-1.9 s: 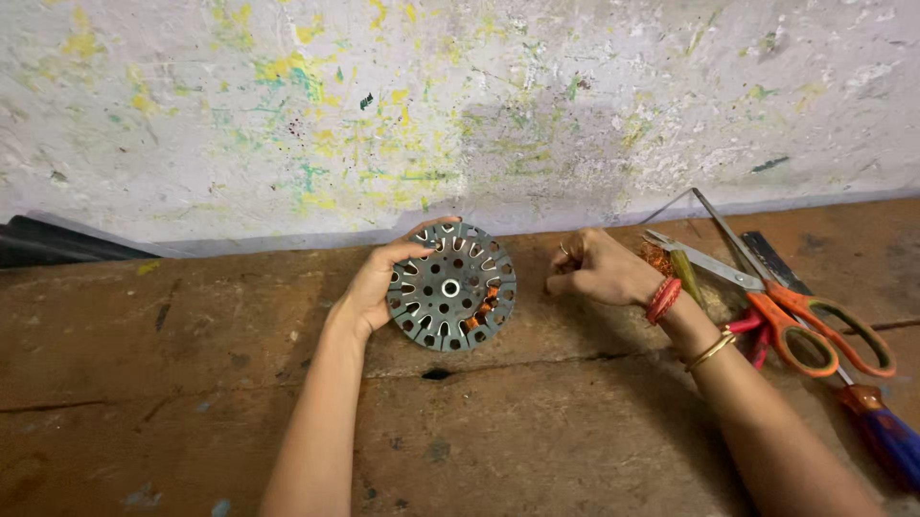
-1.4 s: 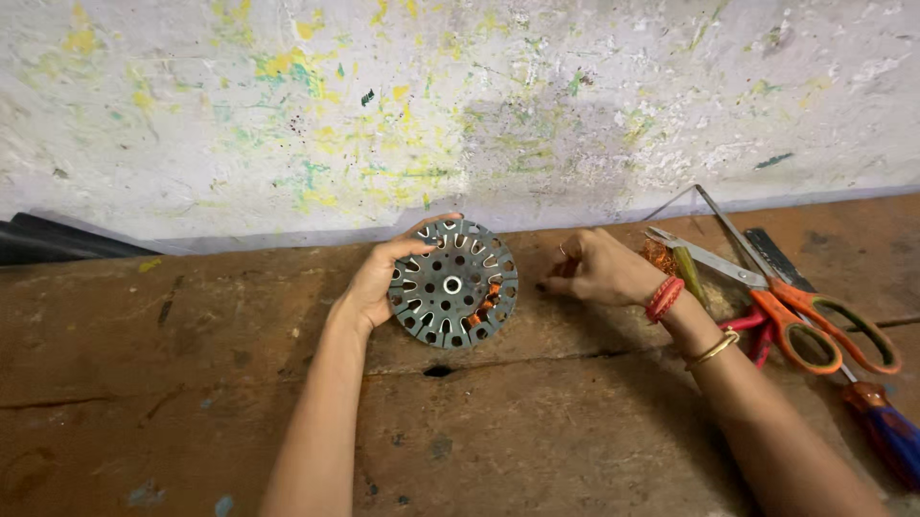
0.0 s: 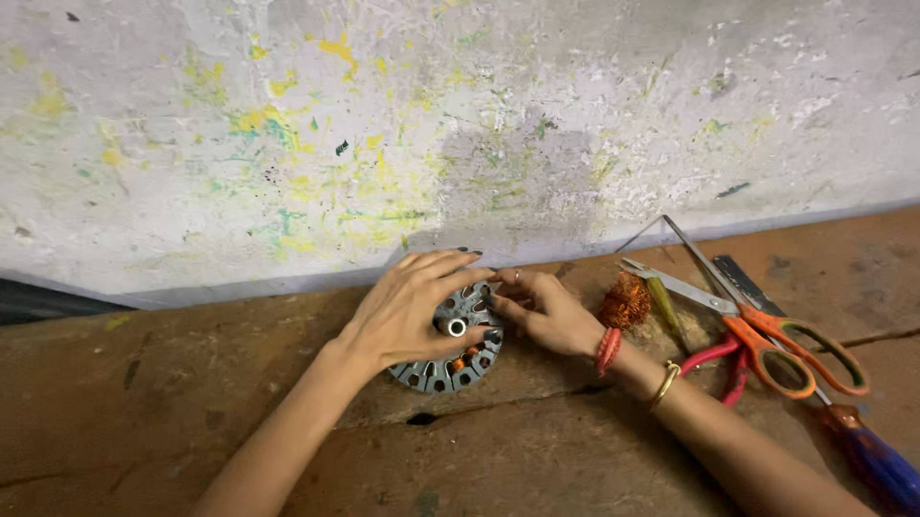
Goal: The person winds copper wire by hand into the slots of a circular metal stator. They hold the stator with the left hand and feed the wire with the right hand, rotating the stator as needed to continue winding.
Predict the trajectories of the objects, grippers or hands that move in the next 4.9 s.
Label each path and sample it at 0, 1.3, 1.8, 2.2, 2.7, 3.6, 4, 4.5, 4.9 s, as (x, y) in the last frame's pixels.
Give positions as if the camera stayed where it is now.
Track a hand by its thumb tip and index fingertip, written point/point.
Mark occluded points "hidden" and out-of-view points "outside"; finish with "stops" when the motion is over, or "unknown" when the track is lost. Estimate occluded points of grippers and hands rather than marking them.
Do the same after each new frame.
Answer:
round slotted metal stator with shaft and copper windings: (447, 335) (443, 329) (432, 321) stops
left hand: (480, 335)/(482, 269) (471, 350)/(481, 270) (453, 334)/(465, 262) (454, 325)/(460, 260) stops
right hand: (496, 301)/(489, 284) (532, 307)/(521, 309) (530, 300)/(519, 301) (552, 304)/(555, 313) (539, 314)/(529, 290) (506, 318)/(500, 306) (512, 307)/(506, 294) (515, 280)/(522, 282) (513, 290)/(515, 283)

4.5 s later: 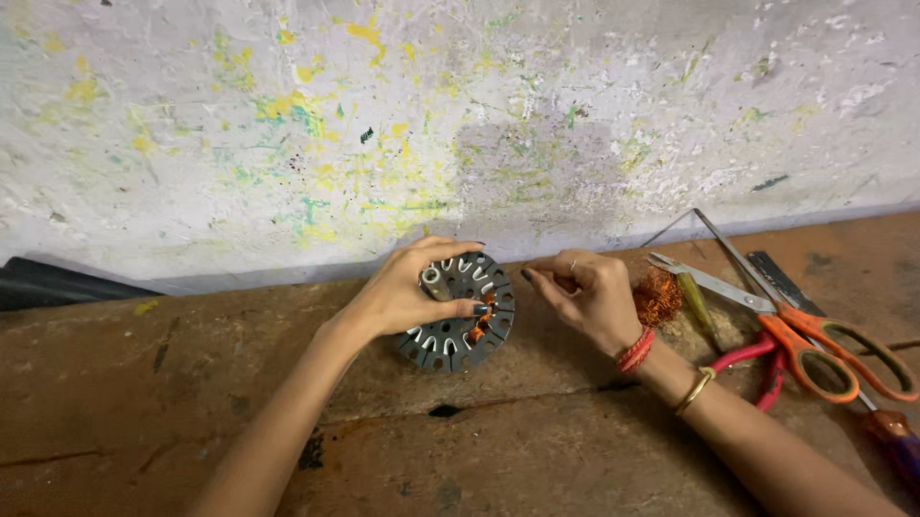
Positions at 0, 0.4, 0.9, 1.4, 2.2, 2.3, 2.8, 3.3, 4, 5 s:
right hand: (535, 274)/(541, 276) (532, 284)/(534, 277) (532, 305)/(528, 296) (552, 310)/(540, 310) (525, 310)/(511, 299) (527, 305)/(516, 302) (548, 313)/(524, 311) (549, 298)/(532, 299) (564, 240)/(554, 237) (525, 290)/(520, 276)

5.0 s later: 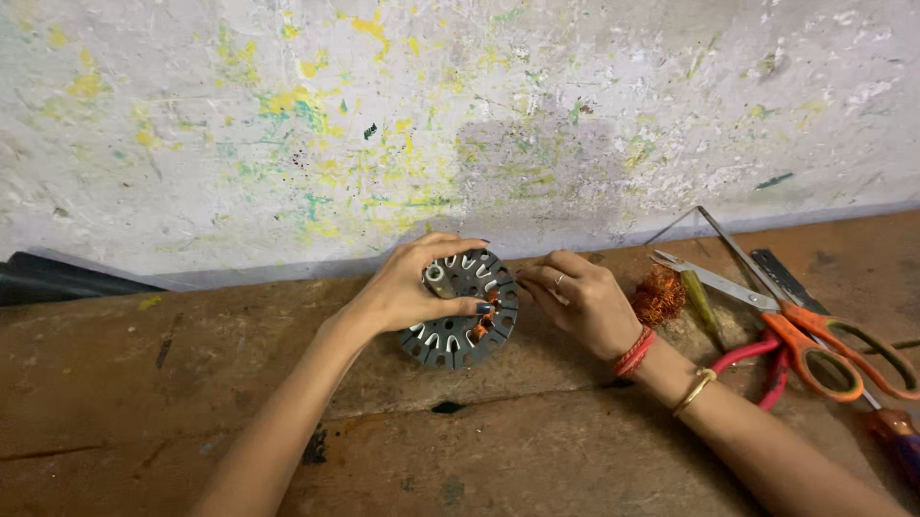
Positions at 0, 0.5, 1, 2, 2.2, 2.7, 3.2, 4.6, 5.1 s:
left hand: (478, 316)/(485, 249) (476, 313)/(481, 245) (476, 318)/(483, 249) (504, 354)/(508, 208) (524, 474)/(549, 325) outside/(599, 455) outside/(620, 459) (456, 284)/(432, 292) (467, 286)/(447, 288)
right hand: (527, 288)/(523, 274) (533, 311)/(526, 301) (540, 312)/(530, 303) (540, 286)/(557, 290) (539, 288)/(555, 288) (538, 297)/(563, 306) (539, 297)/(564, 302) (553, 261)/(549, 253) (553, 286)/(542, 264)

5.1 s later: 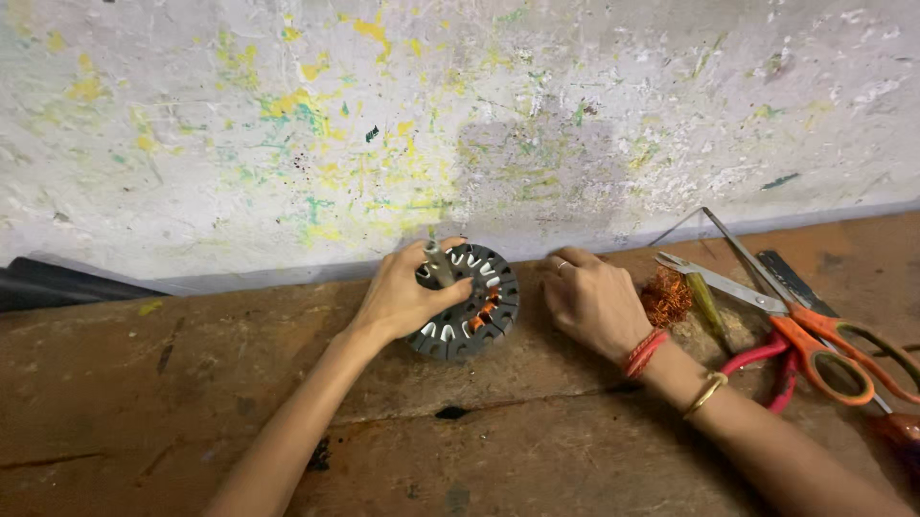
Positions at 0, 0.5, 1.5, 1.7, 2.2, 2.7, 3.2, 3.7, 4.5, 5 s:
left hand: (469, 287)/(449, 290) (476, 288)/(465, 250) (473, 286)/(454, 288) (475, 286)/(459, 268) (474, 293)/(462, 239) (469, 287)/(472, 266) (470, 289)/(480, 265) (477, 287)/(488, 250) (462, 287)/(475, 278) (457, 286)/(480, 268)
right hand: (555, 287)/(544, 265) (520, 301)/(510, 272) (534, 282)/(539, 277) (541, 272)/(545, 267) (538, 298)/(534, 284) (536, 295)/(526, 281) (536, 303)/(532, 288) (538, 293)/(530, 279) (534, 317)/(535, 311) (540, 315)/(546, 303)

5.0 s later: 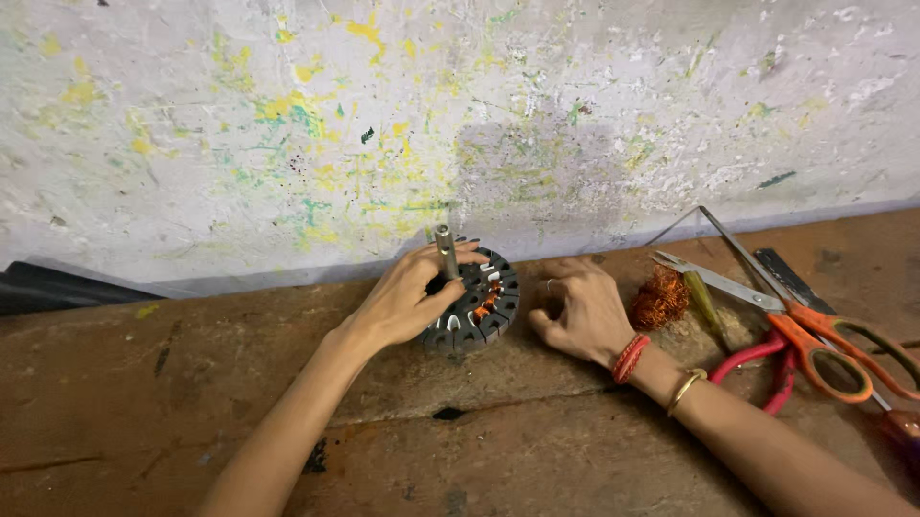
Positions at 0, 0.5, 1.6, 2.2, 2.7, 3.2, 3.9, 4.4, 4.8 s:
left hand: (456, 286)/(478, 269) (460, 289)/(459, 295) (454, 289)/(472, 285) (456, 290)/(480, 271) (456, 293)/(475, 284) (447, 292)/(475, 271) (447, 297)/(485, 272) stops
right hand: (539, 315)/(546, 303) (525, 320)/(515, 234) (541, 293)/(538, 290) (538, 294)/(547, 290) (534, 321)/(539, 321) (557, 378)/(543, 372) (571, 268)/(557, 245) (527, 314)/(527, 336) (539, 312)/(532, 313)

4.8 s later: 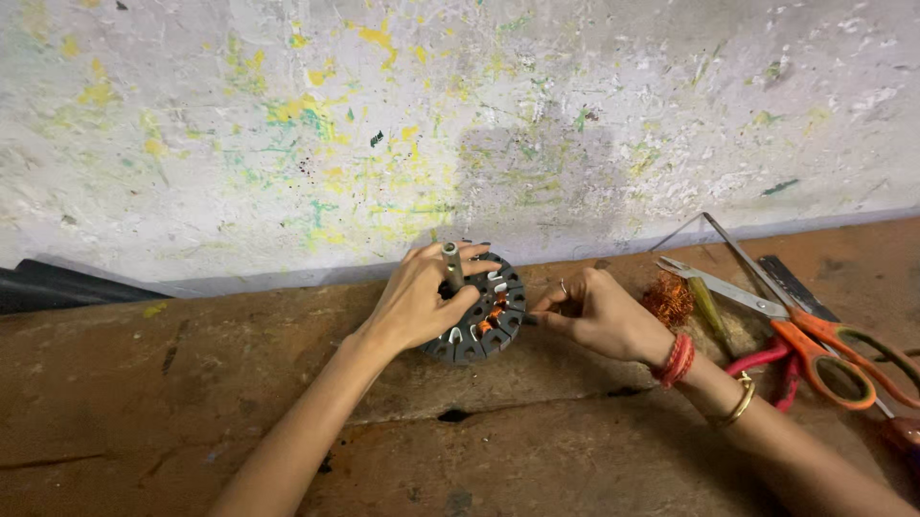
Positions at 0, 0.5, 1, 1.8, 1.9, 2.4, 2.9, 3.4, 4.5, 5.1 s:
right hand: (541, 316)/(534, 316) (543, 286)/(544, 282) (548, 299)/(539, 287) (536, 348)/(544, 325) (542, 347)/(531, 337) (544, 315)/(543, 319) (550, 284)/(519, 257) (570, 275)/(549, 280) (563, 300)/(574, 299) (581, 282)/(555, 242)

